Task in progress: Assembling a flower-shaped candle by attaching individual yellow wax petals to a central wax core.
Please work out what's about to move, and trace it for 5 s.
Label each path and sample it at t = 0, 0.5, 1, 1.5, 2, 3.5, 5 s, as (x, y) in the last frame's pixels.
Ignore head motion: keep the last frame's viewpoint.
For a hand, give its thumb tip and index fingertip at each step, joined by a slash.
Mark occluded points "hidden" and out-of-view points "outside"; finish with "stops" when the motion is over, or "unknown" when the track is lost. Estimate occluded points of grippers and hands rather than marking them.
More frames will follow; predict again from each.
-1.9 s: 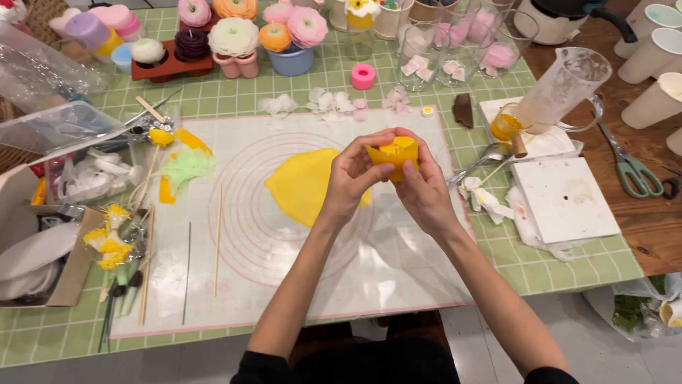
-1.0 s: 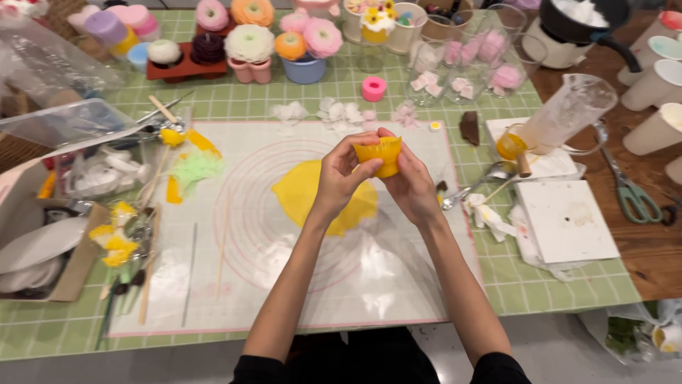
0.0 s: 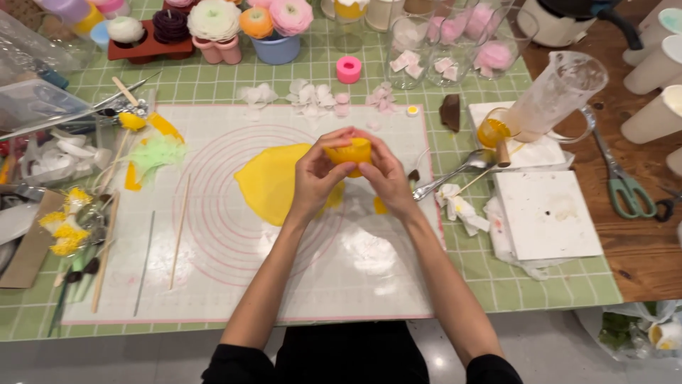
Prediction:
left hand: (352, 165)/(348, 142) (356, 177)/(350, 141) (357, 173)/(349, 140) (354, 166)/(345, 138) (348, 157)/(334, 150) (348, 160)/(349, 136) (348, 159)/(347, 139)
right hand: (362, 163)/(357, 131) (364, 174)/(365, 136) (366, 171)/(367, 137) (365, 158)/(351, 139) (359, 160)/(350, 137) (370, 158)/(351, 149) (370, 156)/(346, 151)

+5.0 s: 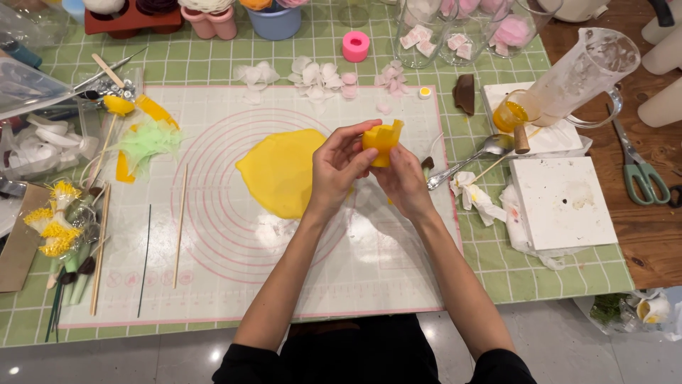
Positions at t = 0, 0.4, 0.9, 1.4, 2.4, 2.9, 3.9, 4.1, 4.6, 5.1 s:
yellow wax flower core: (382, 144) (380, 143) (379, 142) (376, 145) (379, 146) (389, 145) (365, 162) (363, 163) (362, 165) (402, 141)
left hand: (371, 151)/(370, 128) (373, 150)/(370, 127) (371, 150)/(369, 126) (373, 156)/(371, 126) (376, 166)/(374, 125) (373, 158)/(379, 125) (357, 148)/(359, 142) (359, 151)/(360, 143) (359, 150)/(360, 145) (358, 142)/(357, 121)
right hand: (396, 148)/(367, 140) (388, 151)/(368, 141) (394, 147)/(368, 139) (374, 160)/(375, 130) (377, 167)/(401, 123) (374, 162)/(401, 118) (355, 179)/(365, 139) (355, 181)/(363, 141) (355, 181)/(363, 146) (377, 156)/(401, 128)

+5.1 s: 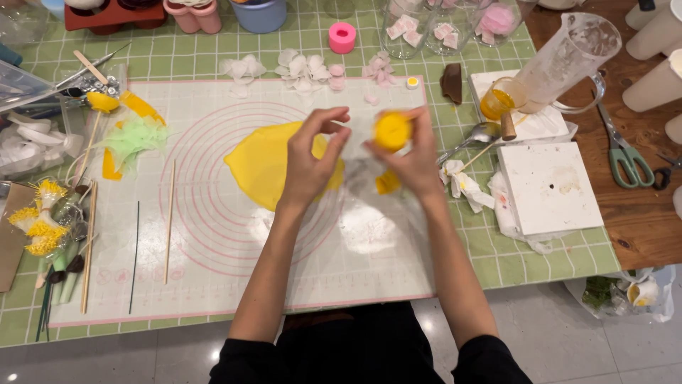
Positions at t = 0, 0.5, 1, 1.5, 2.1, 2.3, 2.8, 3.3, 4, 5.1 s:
yellow wax flower core: (391, 131) (515, 146) (467, 177) (471, 180) (488, 184) (500, 188) (525, 178) (511, 177) (502, 173) (504, 172)
fringed yellow wax strip: (387, 182) (405, 170) (400, 163) (431, 156) (458, 166) (475, 167) (505, 164) (524, 87) (521, 95) (529, 80)
left hand: (347, 133)/(345, 111) (403, 190)/(397, 161) (398, 176)/(401, 155) (418, 178)/(426, 148) (447, 175)/(444, 168) (465, 169)/(464, 161) (504, 166)/(515, 151) (527, 73)/(531, 65) (510, 77)/(516, 76) (520, 64)/(524, 67)
right hand: (367, 146)/(390, 117) (481, 146)/(490, 138) (434, 180)/(444, 172) (435, 192)/(441, 160) (497, 191)/(469, 165) (515, 197)/(474, 157) (543, 187)/(503, 159) (507, 180)/(498, 164) (494, 185)/(488, 163) (510, 183)/(485, 156)

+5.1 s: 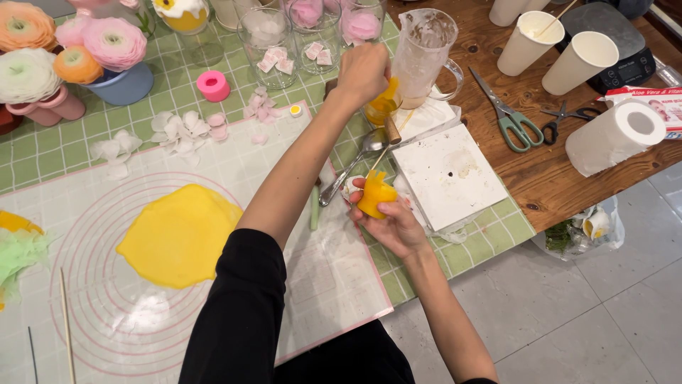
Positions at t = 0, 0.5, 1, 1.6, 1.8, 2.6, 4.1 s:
yellow wax flower core: (376, 196) (375, 197) (378, 196) (378, 196) (394, 180) (398, 125) (335, 166)
fringed yellow wax strip: (390, 90) (390, 104) (387, 85) (385, 89) (391, 86) (352, 113) (341, 150)
left hand: (378, 76)/(381, 78) (378, 94)/(382, 93) (384, 81)/(382, 74) (375, 81)/(384, 75) (382, 82)/(389, 73) (341, 111)/(359, 86) (334, 141)/(353, 119)
right hand: (381, 207)/(357, 183) (380, 207)/(355, 185) (384, 205)/(360, 182) (384, 205)/(359, 181) (390, 187)/(373, 167) (415, 120)/(377, 116) (333, 177)/(334, 155)

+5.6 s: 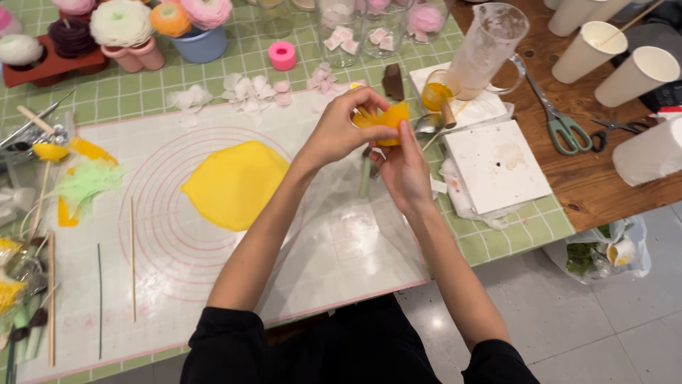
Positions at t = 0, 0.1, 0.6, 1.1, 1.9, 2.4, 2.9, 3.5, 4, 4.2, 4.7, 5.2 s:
yellow wax flower core: (389, 130) (378, 127) (336, 133) (333, 142) (330, 147) (324, 149) (328, 150) (330, 149) (331, 147) (334, 150) (334, 151) (337, 142)
fringed yellow wax strip: (380, 115) (369, 112) (324, 120) (322, 131) (320, 134) (315, 137) (320, 138) (323, 135) (325, 136) (328, 137) (329, 137) (335, 129)
left hand: (393, 133)/(386, 112) (375, 123)/(368, 112) (330, 130)/(327, 121) (329, 137)/(324, 130) (330, 141)/(323, 136) (322, 142)/(315, 138) (322, 147)/(319, 141) (324, 150)/(320, 140) (334, 151)/(322, 139) (320, 147)/(320, 132) (327, 151)/(322, 136) (332, 152)/(316, 135)
right hand: (408, 123)/(389, 120) (395, 120)/(375, 113) (351, 127)/(330, 123) (343, 139)/(328, 127) (347, 141)/(325, 127) (333, 150)/(322, 130) (337, 150)/(321, 137) (348, 143)/(322, 138) (347, 147)/(323, 142) (346, 147)/(328, 141) (347, 146)/(325, 146) (356, 143)/(332, 135)

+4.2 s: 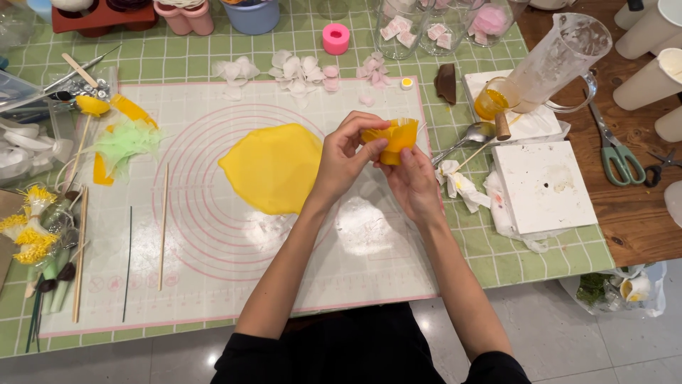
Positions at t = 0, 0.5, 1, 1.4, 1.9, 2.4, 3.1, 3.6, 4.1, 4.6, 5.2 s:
fringed yellow wax strip: (392, 133) (393, 133) (401, 126) (397, 126) (393, 128) (390, 131) (396, 130) (399, 130) (407, 127) (404, 131) (399, 129)
left hand: (385, 143)/(388, 127) (390, 148)/(387, 131) (395, 150)/(381, 130) (390, 146)/(389, 133) (384, 141)/(375, 136) (385, 141)/(371, 131) (390, 152)/(388, 123) (395, 154)/(393, 124) (400, 157)/(388, 112) (394, 156)/(393, 122) (393, 151)/(389, 113)
right hand: (409, 147)/(388, 137) (412, 146)/(385, 141) (420, 143)/(393, 131) (418, 143)/(391, 135) (409, 143)/(383, 140) (412, 147)/(379, 147) (412, 145)/(385, 134) (415, 146)/(386, 139) (417, 153)/(392, 141) (420, 157)/(385, 151) (414, 155)/(381, 142)

